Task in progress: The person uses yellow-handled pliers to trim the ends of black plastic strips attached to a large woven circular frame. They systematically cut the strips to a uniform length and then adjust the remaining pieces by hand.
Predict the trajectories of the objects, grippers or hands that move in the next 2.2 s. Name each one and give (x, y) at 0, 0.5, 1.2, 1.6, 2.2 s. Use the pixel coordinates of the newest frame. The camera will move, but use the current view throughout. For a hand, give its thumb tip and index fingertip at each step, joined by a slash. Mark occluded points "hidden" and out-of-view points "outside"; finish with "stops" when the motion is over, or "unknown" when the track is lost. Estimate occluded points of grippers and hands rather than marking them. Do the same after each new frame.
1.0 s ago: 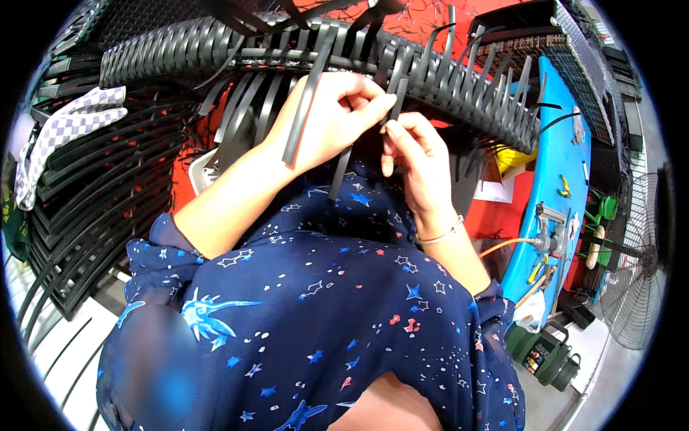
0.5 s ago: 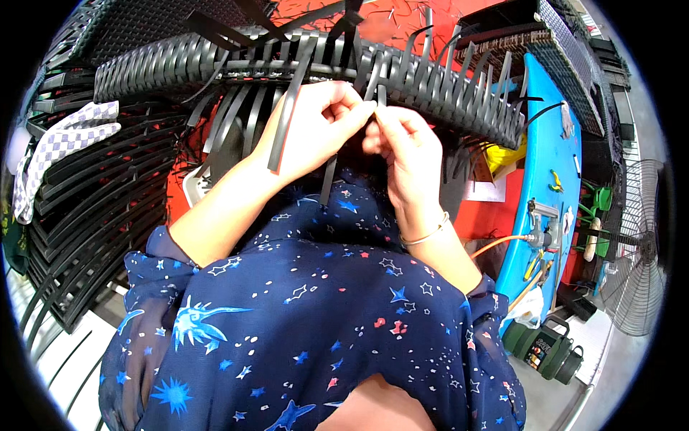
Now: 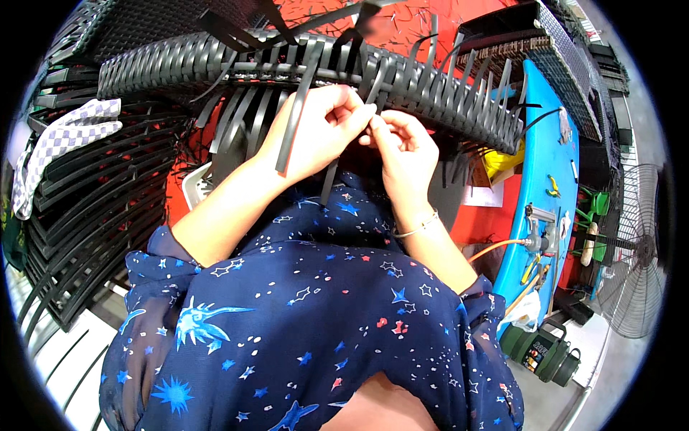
black plastic weaving strip: (379, 97) (377, 91) (372, 86) (372, 79) (324, 36)
left hand: (369, 112)/(357, 120) (370, 113)/(355, 120) (369, 111)/(353, 122) (365, 94)/(365, 100) (313, 15)/(321, 38)
right hand: (371, 122)/(376, 115) (397, 103)/(407, 91) (396, 33)/(409, 38) (403, 54)/(410, 44) (347, 27)/(347, 29)

